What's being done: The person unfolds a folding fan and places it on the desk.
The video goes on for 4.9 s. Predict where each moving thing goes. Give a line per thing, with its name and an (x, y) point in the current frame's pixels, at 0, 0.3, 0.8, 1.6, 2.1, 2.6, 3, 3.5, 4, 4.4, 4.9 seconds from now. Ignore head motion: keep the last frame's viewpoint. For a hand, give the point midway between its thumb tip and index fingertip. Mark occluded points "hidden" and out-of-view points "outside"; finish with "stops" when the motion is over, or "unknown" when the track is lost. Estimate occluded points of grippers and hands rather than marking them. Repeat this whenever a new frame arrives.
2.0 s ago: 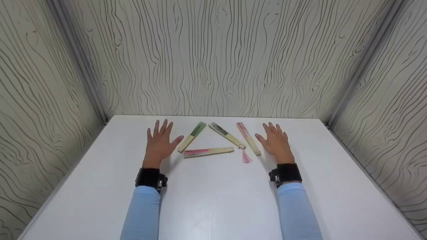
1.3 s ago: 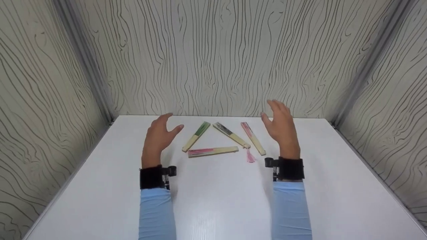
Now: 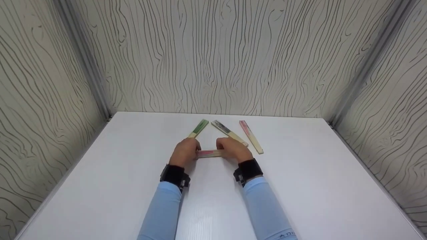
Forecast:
pink and white floral folding fan: (211, 153) (210, 153) (207, 146) (221, 121) (219, 125) (221, 122) (221, 122) (219, 120) (217, 118) (216, 114) (214, 108)
left hand: (203, 161) (203, 160) (206, 151) (224, 127) (224, 131) (225, 132) (223, 132) (221, 133) (218, 132) (213, 131) (207, 128)
right hand: (225, 158) (224, 160) (220, 156) (223, 132) (224, 135) (226, 132) (226, 132) (226, 133) (228, 132) (231, 130) (234, 127)

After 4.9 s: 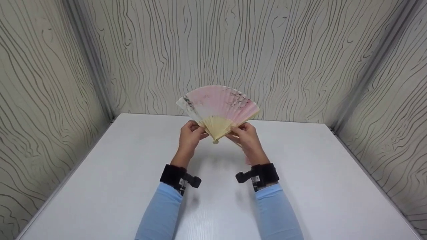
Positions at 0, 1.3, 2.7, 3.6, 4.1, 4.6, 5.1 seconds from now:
pink and white floral folding fan: (217, 111) (208, 100) (180, 104) (153, 128) (150, 135) stops
left hand: (210, 131) (195, 127) (165, 124) (136, 131) (130, 141) stops
right hand: (236, 130) (239, 128) (226, 140) (173, 162) (171, 171) (171, 171) (173, 167)

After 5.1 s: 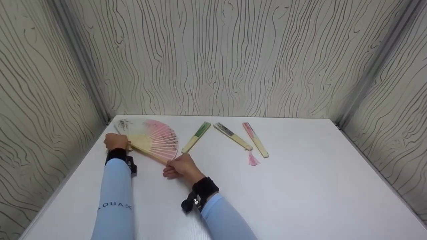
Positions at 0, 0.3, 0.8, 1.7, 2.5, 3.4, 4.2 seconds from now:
green folding fan: (196, 137) (196, 137) (196, 137) (196, 137) (198, 136) (216, 155) (213, 165)
left hand: (128, 144) (128, 143) (124, 136) (202, 117) (207, 154) (219, 175) (220, 170)
right hand: (172, 171) (172, 171) (173, 171) (252, 120) (221, 150) (218, 162) (220, 165)

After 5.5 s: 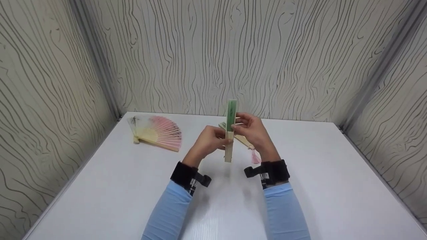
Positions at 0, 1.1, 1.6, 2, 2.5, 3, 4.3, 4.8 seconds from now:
green folding fan: (230, 131) (230, 125) (228, 126) (228, 126) (227, 126) (227, 126) (225, 116) (225, 111)
left hand: (237, 145) (235, 138) (233, 137) (231, 137) (230, 139) (228, 139) (220, 133) (216, 129)
right hand: (237, 127) (235, 135) (234, 135) (234, 135) (232, 137) (233, 137) (240, 131) (243, 130)

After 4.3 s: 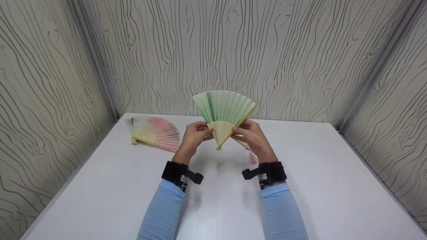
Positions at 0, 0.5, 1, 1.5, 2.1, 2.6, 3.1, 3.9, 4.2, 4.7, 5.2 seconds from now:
green folding fan: (223, 117) (222, 112) (220, 107) (216, 98) (214, 97) (207, 101) (196, 109) (197, 133) (204, 134) (206, 136) (205, 137)
left hand: (218, 134) (214, 130) (211, 127) (204, 123) (202, 122) (196, 123) (181, 118) (180, 129) (187, 131) stops
right hand: (238, 132) (240, 130) (242, 128) (244, 125) (248, 122) (257, 127) (234, 154) (214, 172) (221, 171) stops

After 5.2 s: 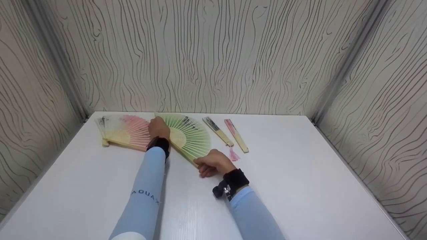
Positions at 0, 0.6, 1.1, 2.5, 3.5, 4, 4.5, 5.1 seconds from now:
dark folding fan with pink tassel: (218, 131) (218, 131) (218, 131) (218, 131) (218, 131) (218, 131) (221, 135) (224, 143)
pink folding fan with bamboo handle: (236, 135) (236, 135) (236, 135) (237, 136) (278, 144) stops
left hand: (168, 130) (170, 131) (171, 133) (218, 140) (218, 145) (222, 135) (230, 143) (231, 154)
right hand: (201, 171) (202, 171) (201, 175) (250, 151) (288, 162) (248, 133) unknown

